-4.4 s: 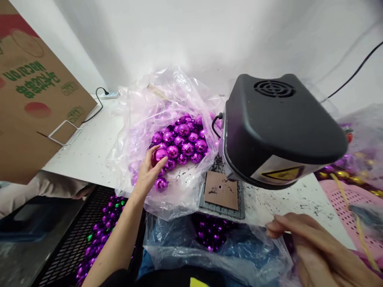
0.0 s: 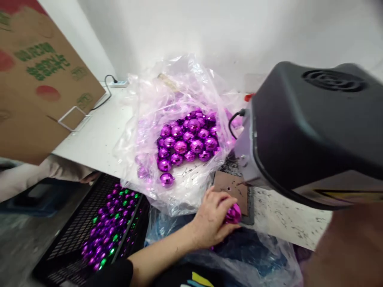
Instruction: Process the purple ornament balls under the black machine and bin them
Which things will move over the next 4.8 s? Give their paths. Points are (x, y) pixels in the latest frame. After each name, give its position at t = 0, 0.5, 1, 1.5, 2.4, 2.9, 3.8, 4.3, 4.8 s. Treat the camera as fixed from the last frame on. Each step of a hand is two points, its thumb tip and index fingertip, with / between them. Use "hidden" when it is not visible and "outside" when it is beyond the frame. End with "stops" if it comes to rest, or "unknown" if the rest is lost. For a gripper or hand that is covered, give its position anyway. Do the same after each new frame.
purple faceted ornament ball: (166, 179) (170, 182) (217, 184) (229, 187) (232, 187) (233, 187) (233, 188) (227, 232) hidden
red-handled machine lever: hidden hidden hidden outside outside (340, 252) hidden hidden outside
left hand: (241, 226)/(238, 199) (174, 182)/(171, 175) (216, 178)/(218, 171) (233, 192)/(232, 182) (240, 196)/(234, 184) (243, 197)/(237, 184) (241, 196)/(236, 182) (238, 245)/(235, 199) (203, 156)/(201, 141)

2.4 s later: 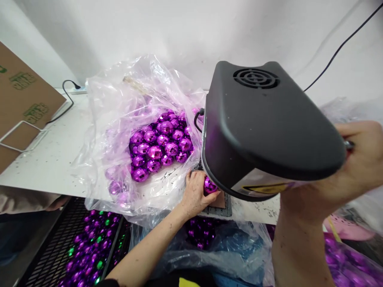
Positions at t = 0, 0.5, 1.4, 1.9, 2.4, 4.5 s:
purple faceted ornament ball: (210, 185) (210, 185) (210, 186) (206, 232) hidden hidden
purple faceted ornament ball: (171, 149) (171, 149) (171, 149) (171, 149) (172, 153) (209, 186)
red-handled machine lever: (347, 147) (293, 228) hidden hidden (331, 136) (294, 225)
left hand: (219, 192)/(212, 181) (220, 192)/(214, 181) (219, 191)/(213, 179) (219, 241)/(211, 197) (177, 159)/(174, 144) (217, 192)/(215, 182)
right hand: (315, 126)/(299, 138) (262, 208)/(270, 205) unknown

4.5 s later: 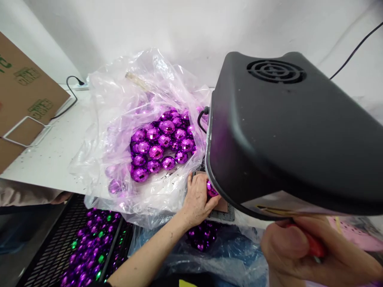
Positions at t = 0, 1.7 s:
left hand: (219, 195)/(218, 184) (168, 168)/(176, 156)

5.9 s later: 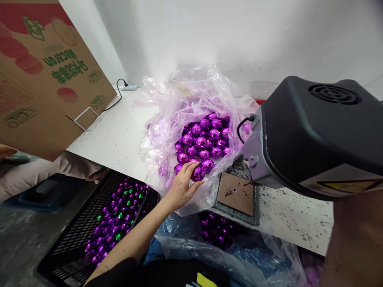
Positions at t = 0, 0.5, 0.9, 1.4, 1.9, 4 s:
purple faceted ornament ball: (197, 173) (228, 197) (228, 191) (237, 188) stops
red-handled machine lever: hidden hidden outside outside outside (358, 239)
left hand: (202, 180)/(201, 163) (229, 196)/(229, 187) (230, 186)/(228, 184) (241, 194)/(239, 180) (242, 195)/(241, 179) (242, 196)/(242, 181)

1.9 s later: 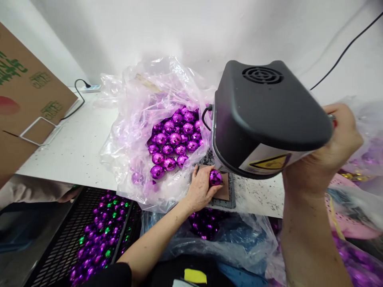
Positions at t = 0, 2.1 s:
red-handled machine lever: (333, 123) (298, 205)
right hand: (314, 105)/(295, 122) (269, 192)/(274, 191)

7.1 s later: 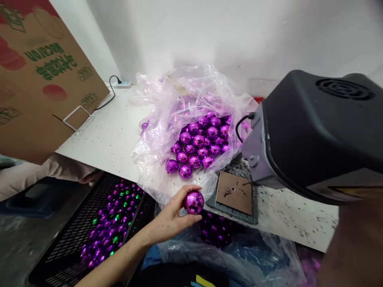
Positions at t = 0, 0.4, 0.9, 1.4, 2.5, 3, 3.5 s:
purple faceted ornament ball: (194, 203) (220, 192) (223, 178) (229, 181) (239, 189) stops
red-handled machine lever: hidden hidden hidden hidden outside (371, 246) (352, 246)
left hand: (200, 214)/(200, 187) (224, 189)/(224, 183) (228, 178)/(224, 172) (236, 185)/(232, 172) (245, 196)/(245, 184) (248, 197)/(246, 182) (249, 198)/(245, 182)

